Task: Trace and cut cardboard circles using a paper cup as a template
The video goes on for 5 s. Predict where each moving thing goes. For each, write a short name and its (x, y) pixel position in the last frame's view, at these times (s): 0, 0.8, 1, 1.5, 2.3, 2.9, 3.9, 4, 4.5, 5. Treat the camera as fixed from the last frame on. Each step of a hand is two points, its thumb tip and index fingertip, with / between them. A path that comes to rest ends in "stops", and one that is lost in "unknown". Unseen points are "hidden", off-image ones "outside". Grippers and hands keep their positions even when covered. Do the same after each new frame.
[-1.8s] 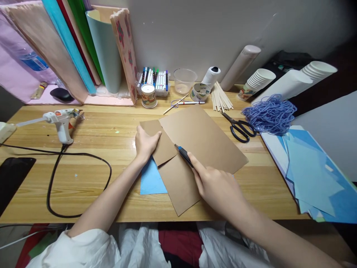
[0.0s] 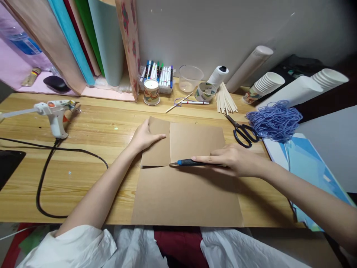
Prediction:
blue and black utility knife: (190, 162) (200, 161) (205, 138) (202, 135) (205, 133) (233, 119) (242, 126) stops
large brown cardboard sheet: (189, 177) (191, 175) (192, 177) (192, 177) (192, 177) (195, 171) outside outside (347, 145) (348, 152)
small cardboard piece with traced red circles: (157, 144) (157, 144) (157, 143) (155, 143) (133, 128) (139, 135) stops
left hand: (164, 136)/(157, 124) (164, 135)/(155, 122) (164, 133)/(154, 123) (158, 127)/(150, 117) (156, 141)/(150, 132) (173, 181)/(166, 170) outside outside (325, 183)/(344, 180) (261, 163)/(270, 154)
right hand: (209, 165)/(193, 159) (216, 166)/(200, 156) (213, 142)/(207, 130) (208, 139)/(205, 129) (214, 138)/(208, 128) (240, 129)/(239, 117) outside outside outside outside

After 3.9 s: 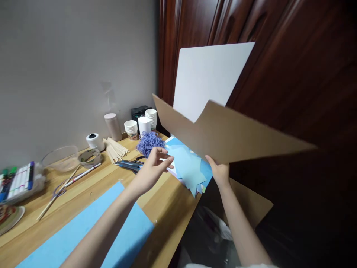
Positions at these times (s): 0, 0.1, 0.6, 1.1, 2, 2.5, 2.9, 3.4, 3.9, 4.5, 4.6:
blue and black utility knife: (129, 166) (129, 166) (129, 166) (129, 166) (129, 166) (129, 166) (129, 166) (124, 172) (100, 183) (102, 189) (102, 189)
large brown cardboard sheet: (215, 136) (212, 126) (194, 130) (196, 132) stops
small cardboard piece with traced red circles: outside outside outside outside outside (65, 245) outside outside outside outside outside
black scissors: (136, 161) (136, 161) (136, 161) (136, 161) (136, 161) (136, 161) (136, 161) (136, 161) (136, 161) (138, 169) (136, 163)
left hand: (172, 158)/(169, 155) (176, 164)/(175, 156) (188, 166)/(191, 157) (144, 196)/(146, 183) outside outside/(16, 262) outside/(49, 267) outside/(31, 267) outside/(32, 267) outside outside
right hand: (207, 155)/(208, 151) (207, 149)/(209, 146) (203, 143)/(202, 142) (188, 152)/(196, 143) (107, 194)/(108, 193) (82, 230)/(83, 221) (80, 233)/(83, 235) (129, 176)/(126, 170) (108, 182)/(109, 178) (141, 172)/(143, 169) (136, 168)/(138, 167)

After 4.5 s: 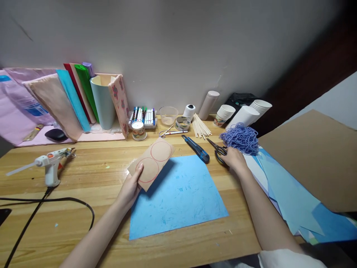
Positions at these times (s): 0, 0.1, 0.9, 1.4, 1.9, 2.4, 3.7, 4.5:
small cardboard piece with traced red circles: (151, 162) (151, 162) (156, 164) (161, 166) (161, 168) (154, 163) (146, 162) (140, 164)
black scissors: (219, 151) (222, 145) (177, 172) (179, 174) (181, 173) (178, 171) (178, 172) (173, 177)
left hand: (144, 165)/(145, 159) (144, 165)/(145, 159) (155, 173)/(156, 165) (160, 176)/(161, 168) (161, 177)/(161, 169) (149, 169)/(147, 161) (137, 161)/(138, 159) (130, 160)/(130, 161)
right hand: (220, 155)/(223, 154) (220, 149)/(222, 150) (182, 166)/(170, 181) (181, 169)/(167, 183) (184, 168)/(168, 179) (185, 170)/(173, 180) (179, 175)/(177, 184) (175, 182)/(174, 190)

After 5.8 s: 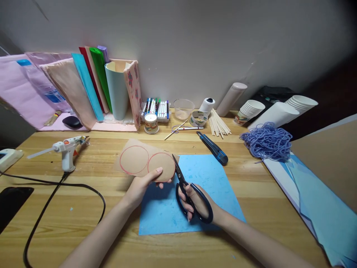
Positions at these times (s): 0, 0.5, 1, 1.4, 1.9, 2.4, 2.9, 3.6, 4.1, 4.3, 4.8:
small cardboard piece with traced red circles: (146, 162) (151, 159) (151, 160) (150, 154) (154, 157) (154, 153) (158, 156) (161, 158) (161, 158) (163, 153) (172, 155)
left hand: (163, 169)/(168, 180) (164, 167)/(163, 181) (166, 169)/(165, 184) (159, 163)/(155, 176) (165, 169)/(161, 176) (157, 161)/(159, 159) (160, 162)/(162, 161) (173, 177)/(171, 182) (173, 177)/(173, 180) (168, 172)/(167, 177) (169, 173)/(169, 180)
right hand: (185, 184)/(180, 200) (199, 186)/(180, 203) (189, 187)/(178, 200) (188, 190)/(186, 200) (194, 188)/(179, 199) (197, 193)/(181, 205) (187, 194)/(182, 203) (197, 191)/(177, 207) (191, 194)/(177, 207) (190, 195)/(184, 204) (198, 191)/(179, 203)

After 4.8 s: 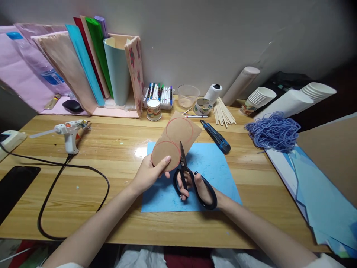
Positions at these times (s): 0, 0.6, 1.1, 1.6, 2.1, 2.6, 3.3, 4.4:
small cardboard piece with traced red circles: (175, 140) (178, 137) (180, 141) (178, 145) (181, 147) (181, 146) (182, 152) (194, 152)
round cardboard disc: hidden hidden hidden hidden (168, 163) (165, 155) (160, 157) (168, 154)
left hand: (172, 157)/(170, 165) (164, 150)/(161, 162) (166, 154)/(160, 168) (167, 159)/(159, 170) (168, 161)/(159, 171) (165, 149)/(166, 145) (167, 153)/(166, 148) (177, 151)/(175, 148)
right hand: (200, 174)/(179, 186) (202, 181)/(188, 187) (197, 181)/(189, 187) (207, 181)/(189, 189) (204, 182)/(194, 189) (196, 178)/(187, 185) (189, 180)/(187, 188) (213, 175)/(181, 188)

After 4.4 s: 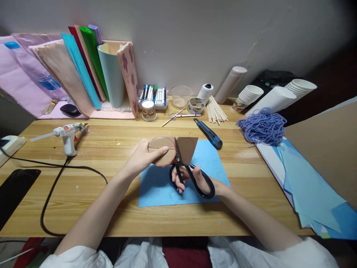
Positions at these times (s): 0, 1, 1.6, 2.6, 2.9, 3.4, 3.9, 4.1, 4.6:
small cardboard piece with traced red circles: (186, 149) (185, 150) (184, 154) (183, 158) (183, 158) (179, 146) stops
black scissors: (180, 164) (182, 164) (181, 165) (181, 165) (182, 166) (184, 156) (193, 154) (193, 153) (181, 162)
round cardboard disc: (162, 151) (159, 154) (159, 156) (160, 158) (159, 158) (160, 148) (170, 155) (170, 159) (162, 154)
left hand: (169, 148)/(169, 146) (166, 151)/(166, 147) (166, 155)/(166, 152) (167, 153)/(166, 153) (166, 155)/(166, 154) (163, 143)/(164, 142) (168, 147)/(175, 151) (175, 155)/(178, 155) (169, 150)/(166, 146)
right hand: (201, 167)/(174, 182) (191, 173)/(186, 181) (187, 175)/(184, 180) (196, 176)/(184, 185) (189, 180)/(189, 182) (191, 160)/(177, 172) (177, 163)/(179, 162) (179, 165)/(182, 165) (191, 164)/(176, 179)

